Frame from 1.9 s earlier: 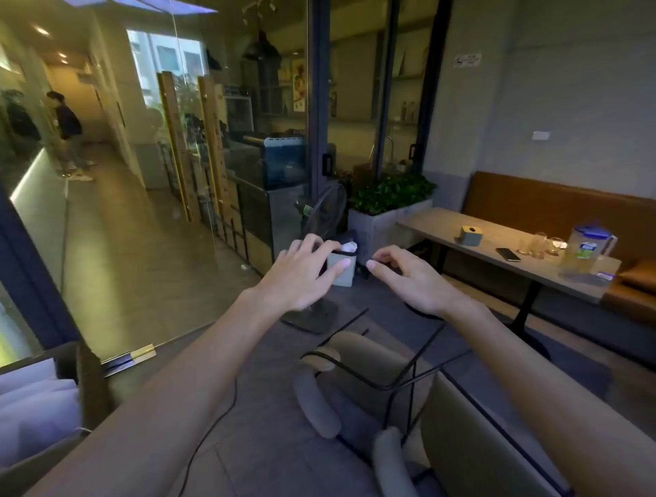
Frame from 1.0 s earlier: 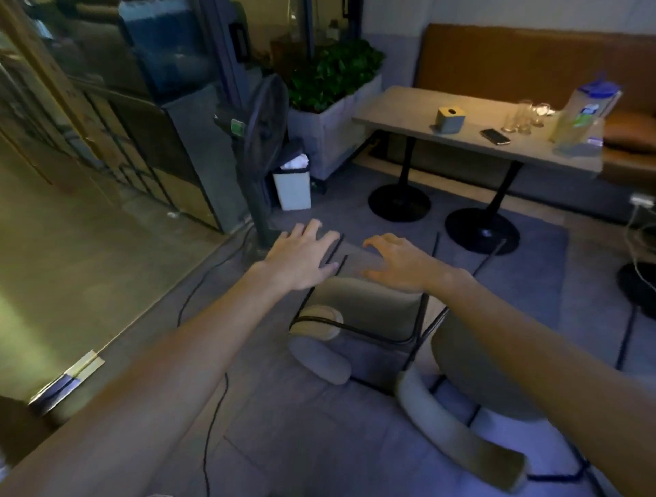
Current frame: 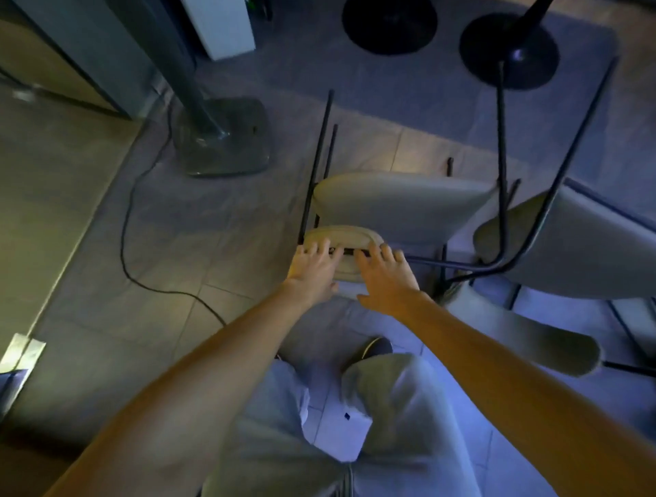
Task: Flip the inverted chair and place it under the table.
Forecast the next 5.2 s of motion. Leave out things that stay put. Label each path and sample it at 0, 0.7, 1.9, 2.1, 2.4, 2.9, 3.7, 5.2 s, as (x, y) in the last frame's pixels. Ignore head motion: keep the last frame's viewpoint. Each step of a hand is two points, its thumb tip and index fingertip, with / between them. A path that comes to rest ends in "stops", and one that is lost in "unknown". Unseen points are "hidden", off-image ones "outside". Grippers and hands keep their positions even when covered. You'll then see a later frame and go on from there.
beige padded chair with black metal frame: (390, 220) (390, 213) (399, 143) (401, 124) (398, 116) (408, 76) (420, 23) outside
left hand: (337, 283)/(338, 243) (326, 281)/(329, 244) (321, 167)/(315, 126) (324, 138)/(318, 96) (326, 97)/(324, 48) outside outside outside
right hand: (357, 296)/(360, 249) (345, 266)/(345, 247) (339, 141)/(326, 110) (350, 117)/(330, 81) (352, 76)/(330, 39) outside outside outside

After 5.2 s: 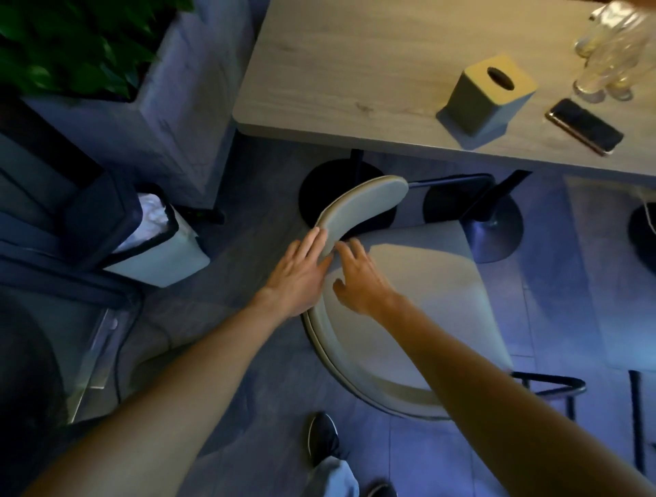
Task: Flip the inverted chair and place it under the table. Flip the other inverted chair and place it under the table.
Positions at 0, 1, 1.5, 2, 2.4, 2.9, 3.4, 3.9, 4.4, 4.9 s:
beige padded chair with black metal frame: (415, 307) (377, 370) (314, 363) (302, 317) (287, 290) (288, 278) (283, 279) (281, 303) (279, 245) (279, 245)
left hand: (323, 271)/(332, 248) (304, 438)/(298, 405) (296, 463)/(276, 436) (313, 417)/(278, 386) (320, 375)/(282, 367) (318, 366)/(283, 357) (315, 363)/(285, 358) (346, 391)/(337, 351) outside outside
right hand: (335, 282)/(338, 242) (348, 472)/(329, 434) (347, 476)/(314, 442) (354, 400)/(317, 376) (350, 357)/(318, 340) (344, 352)/(318, 334) (332, 348)/(319, 332) (340, 394)/(344, 340) outside outside

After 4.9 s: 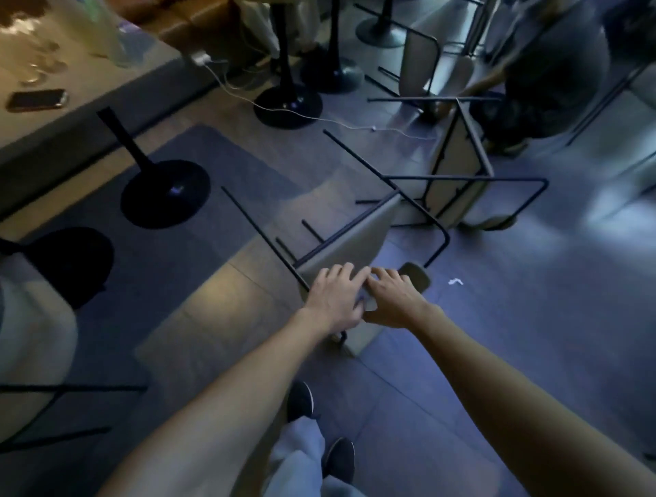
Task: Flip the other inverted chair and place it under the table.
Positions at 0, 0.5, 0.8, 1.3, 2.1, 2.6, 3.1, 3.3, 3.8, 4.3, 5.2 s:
beige padded chair with black metal frame: (354, 251) (354, 251) (350, 248) (349, 248) (367, 286) (377, 286) (377, 283) (378, 280) (376, 275) (375, 264) (382, 305)
left hand: (362, 302)/(363, 268) (340, 345)/(345, 333) (327, 336)/(332, 326) (331, 327)/(335, 326) (398, 317)/(419, 309) (397, 343)/(414, 334) (407, 336)/(421, 339) (413, 337)/(424, 338) (384, 353)/(396, 356) (379, 370)/(383, 371) (402, 410)/(411, 419)
right hand: (358, 313)/(361, 272) (356, 351)/(366, 330) (339, 346)/(346, 324) (343, 335)/(342, 333) (419, 324)/(415, 324) (465, 307)/(461, 308) (447, 313)/(468, 311) (428, 335)/(440, 331) (373, 372)/(384, 373) (353, 375)/(359, 372) (376, 433)/(380, 427)

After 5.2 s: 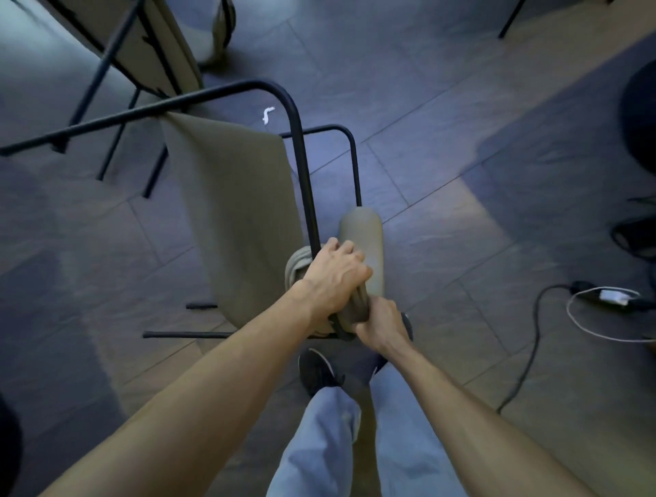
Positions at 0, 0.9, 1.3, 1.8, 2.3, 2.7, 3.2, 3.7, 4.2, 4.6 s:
beige padded chair with black metal frame: (246, 220) (352, 221) (326, 273) (275, 348) (168, 426) (75, 477) outside outside outside outside
left hand: (344, 281)/(360, 274) (483, 257)/(488, 223) (484, 315)/(491, 274) (430, 376)/(433, 327) (307, 406)/(291, 361) (222, 442)/(195, 406) outside outside outside outside
right hand: (360, 324)/(355, 315) (503, 278)/(490, 265) (513, 337)/(498, 321) (473, 388)/(474, 373) (356, 398)/(355, 373) (273, 429)/(275, 412) outside outside outside outside

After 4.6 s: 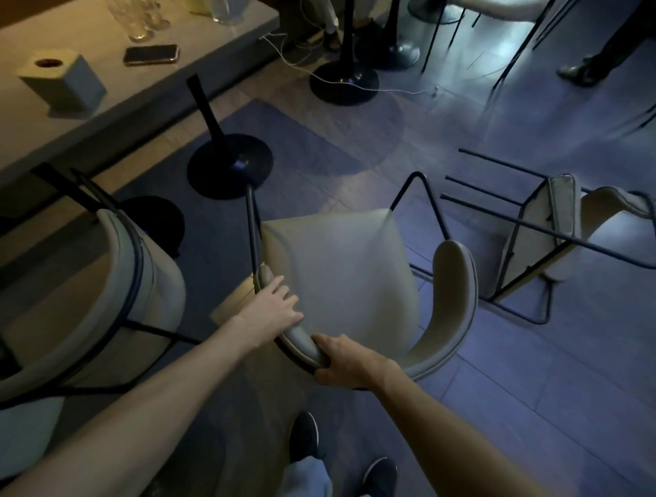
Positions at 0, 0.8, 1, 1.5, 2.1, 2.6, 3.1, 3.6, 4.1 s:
beige padded chair with black metal frame: (346, 282) (329, 282) (331, 281) (327, 278) (298, 232) (272, 207) (233, 202) (224, 207) (221, 200)
left hand: (285, 315)/(296, 311) (317, 383)/(310, 360) (341, 383)/(332, 363) (339, 373)/(324, 358) (331, 277)/(312, 273) (315, 219)/(298, 220) (284, 195)/(265, 202) (257, 202)/(239, 208) (260, 202)/(242, 206)
right hand: (316, 370)/(316, 347) (329, 386)/(324, 366) (370, 371)/(360, 358) (366, 365)/(353, 351) (353, 264)/(336, 262) (336, 206)/(318, 210) (294, 180)/(280, 186) (273, 189)/(261, 193) (275, 192)/(260, 190)

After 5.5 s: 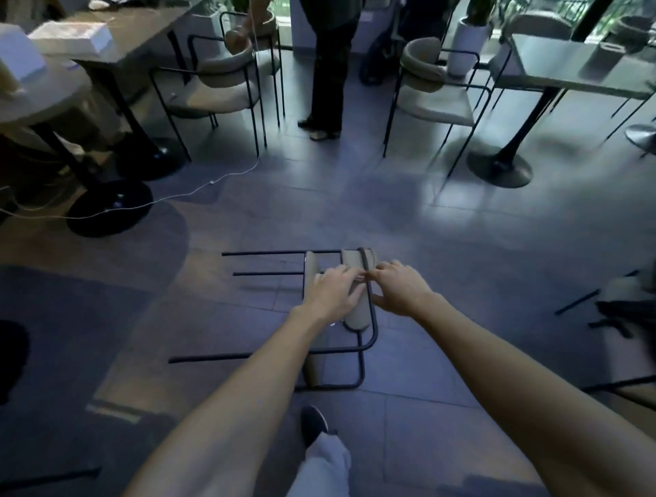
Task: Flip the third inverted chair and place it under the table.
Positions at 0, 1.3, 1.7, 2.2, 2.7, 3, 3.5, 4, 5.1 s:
beige padded chair with black metal frame: (320, 313) (295, 340) (290, 341) (270, 348) (243, 327) (245, 317) (208, 318) (187, 317) (168, 333)
left hand: (364, 284)/(363, 273) (380, 273)/(358, 258) (372, 273)/(354, 260) (348, 262)/(331, 247) (293, 234)/(284, 227) (235, 212)/(233, 201) (154, 213)/(140, 198) (106, 214)/(90, 205) (97, 199)/(72, 200)
right hand: (370, 293)/(362, 272) (378, 266)/(359, 254) (373, 261)/(357, 254) (346, 251)/(336, 244) (290, 224)/(280, 220) (244, 203)/(226, 196) (168, 191)/(156, 189) (127, 196)/(101, 194) (108, 201)/(79, 199)

